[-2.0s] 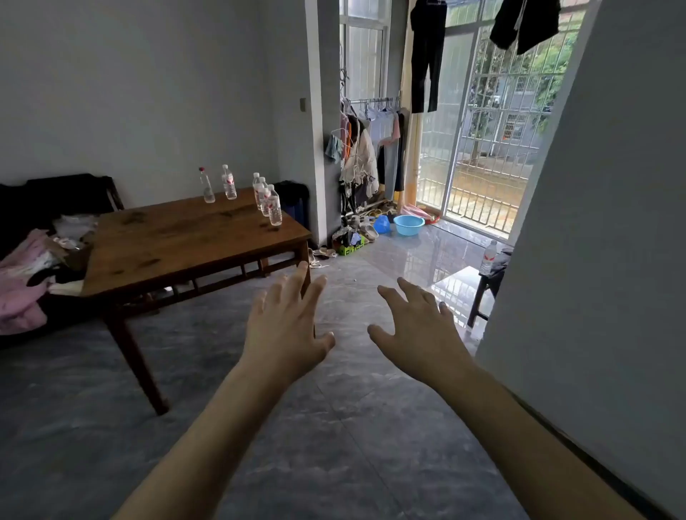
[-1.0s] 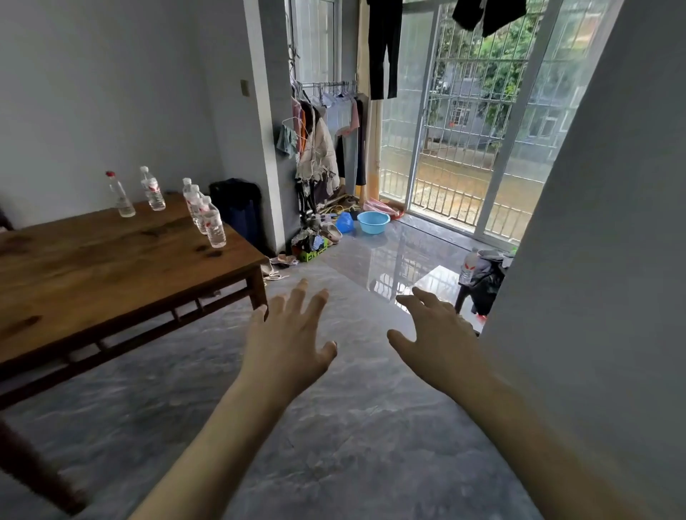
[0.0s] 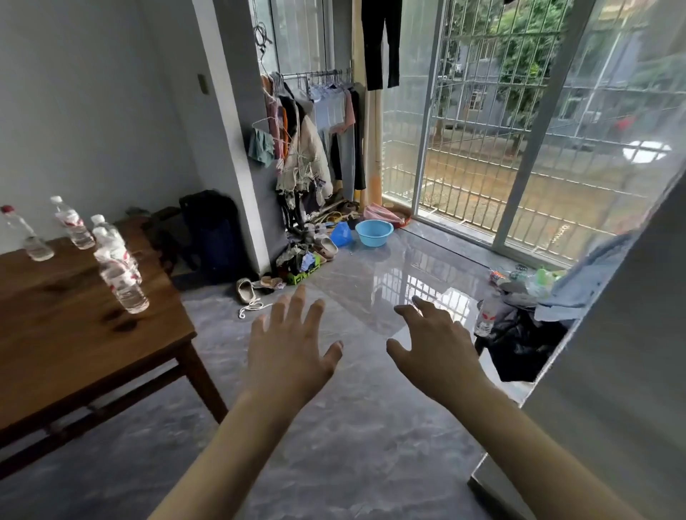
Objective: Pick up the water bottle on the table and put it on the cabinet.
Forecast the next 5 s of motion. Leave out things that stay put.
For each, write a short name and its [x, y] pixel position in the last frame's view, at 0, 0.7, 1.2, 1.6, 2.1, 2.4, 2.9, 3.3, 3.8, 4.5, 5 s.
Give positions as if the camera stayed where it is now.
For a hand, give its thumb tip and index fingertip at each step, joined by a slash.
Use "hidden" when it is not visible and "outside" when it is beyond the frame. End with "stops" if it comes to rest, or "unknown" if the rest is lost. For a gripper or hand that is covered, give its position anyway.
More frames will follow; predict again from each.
clear water bottle with white cap: [73, 224] [73, 224] [73, 224] [73, 224] [73, 224] [73, 224] [73, 224] [73, 224] [73, 224] [68, 224] [61, 209]
left hand: [343, 334]/[322, 290] [312, 228]/[300, 208] [296, 191]/[282, 180] [262, 186]/[245, 177] [215, 174]/[198, 169] [197, 173]/[180, 169] [173, 168]/[156, 167] [140, 184]/[122, 187] [105, 207]/[85, 213] [80, 214]/[61, 223] [73, 201]/[53, 205]
right hand: [388, 338]/[396, 306] [337, 224]/[340, 207] [314, 188]/[312, 180] [278, 183]/[274, 179] [231, 165]/[224, 160] [212, 160]/[206, 156] [180, 158]/[171, 155] [143, 174]/[130, 174] [102, 199]/[87, 201] [91, 217]/[78, 223] [83, 216]/[80, 222]

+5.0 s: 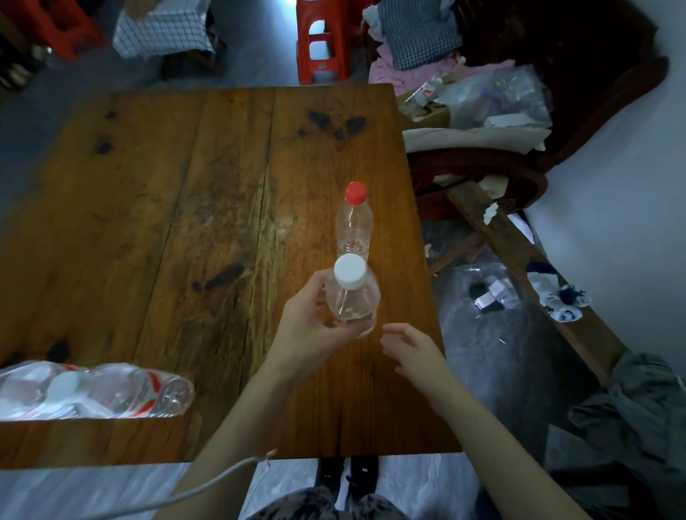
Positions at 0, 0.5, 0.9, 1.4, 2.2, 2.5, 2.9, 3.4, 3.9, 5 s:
clear water bottle with white cap: [353, 294] [437, 324] [601, 450] hidden hidden hidden hidden hidden hidden outside
left hand: [372, 323]/[351, 278] [442, 367]/[442, 298] outside/[633, 435] unknown
right hand: [382, 334]/[379, 324] [459, 354]/[420, 359] [587, 489]/[518, 452] outside unknown

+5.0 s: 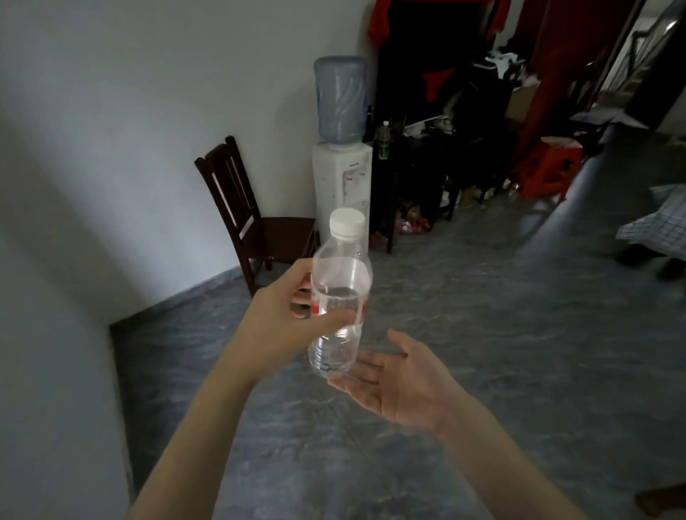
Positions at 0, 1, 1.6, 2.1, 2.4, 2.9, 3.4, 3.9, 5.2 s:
clear water bottle with white cap: [340, 295] [358, 147] [396, 119] [398, 108] [399, 97] [407, 102] [412, 100] [409, 122] [401, 136]
left hand: [356, 318]/[341, 270] [361, 152]/[361, 131] [398, 120]/[397, 106] [401, 111]/[398, 98] [401, 98]/[398, 89] [410, 101]/[406, 96] [416, 99]/[410, 95] [413, 122]/[406, 118] [410, 109]/[401, 103]
right hand: [384, 331]/[340, 361] [378, 181]/[353, 193] [411, 146]/[394, 155] [408, 136]/[395, 142] [410, 122]/[398, 126] [417, 123]/[406, 128] [419, 121]/[412, 125] [413, 136]/[408, 138] [414, 116]/[413, 120]

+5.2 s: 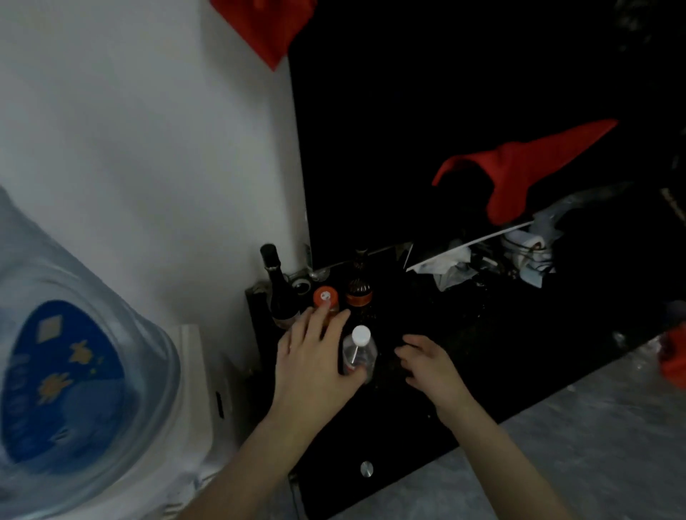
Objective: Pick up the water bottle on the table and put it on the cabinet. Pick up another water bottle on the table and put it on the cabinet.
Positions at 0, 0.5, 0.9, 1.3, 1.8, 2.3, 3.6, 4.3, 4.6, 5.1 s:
left hand: [368, 364]/[347, 310] [289, 398]/[273, 310] outside/[120, 516] outside unknown
right hand: [397, 348]/[400, 338] [326, 386]/[336, 303] outside/[199, 486] outside unknown

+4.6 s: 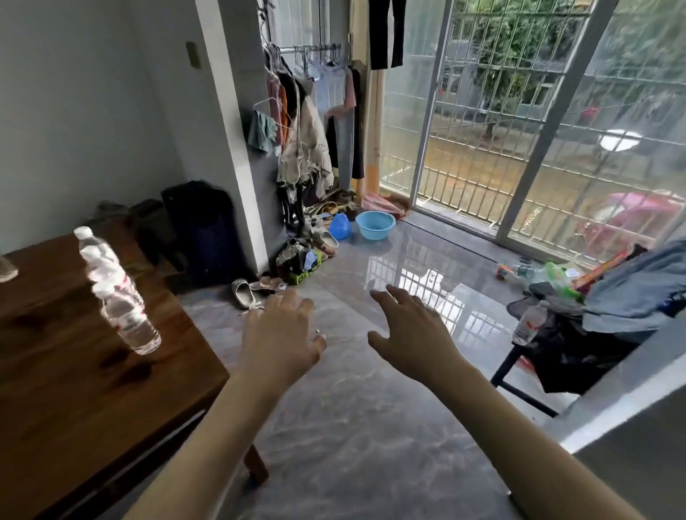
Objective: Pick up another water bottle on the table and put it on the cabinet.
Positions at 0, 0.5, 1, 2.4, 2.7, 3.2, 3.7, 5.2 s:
clear water bottle with red cap: [5, 268] [5, 268] [5, 268] [5, 268] [5, 268] [5, 268] [5, 268] outside
left hand: [325, 331]/[311, 299] [353, 240]/[338, 220] [311, 216]/[294, 200] [204, 170]/[187, 167] [180, 175]/[160, 174] [117, 188]/[95, 190] [76, 218]/[52, 227] outside
right hand: [366, 331]/[372, 287] [374, 238]/[375, 212] [324, 210]/[321, 192] [217, 164]/[210, 159] [189, 167]/[179, 163] [125, 177]/[114, 174] [68, 209]/[52, 211] [9, 245]/outside

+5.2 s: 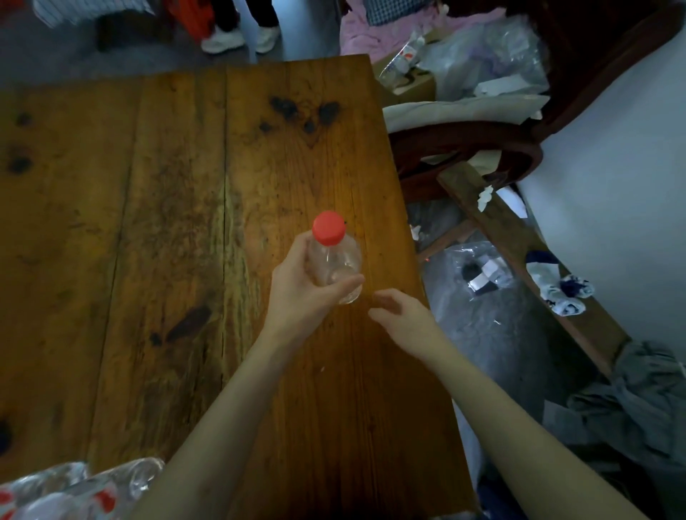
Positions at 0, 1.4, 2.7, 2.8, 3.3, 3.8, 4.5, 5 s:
clear water bottle with red cap: [336, 259] outside hidden hidden hidden hidden hidden hidden
left hand: [363, 278]/[333, 237] outside unknown
right hand: [370, 306]/[373, 287] outside/[509, 488] unknown

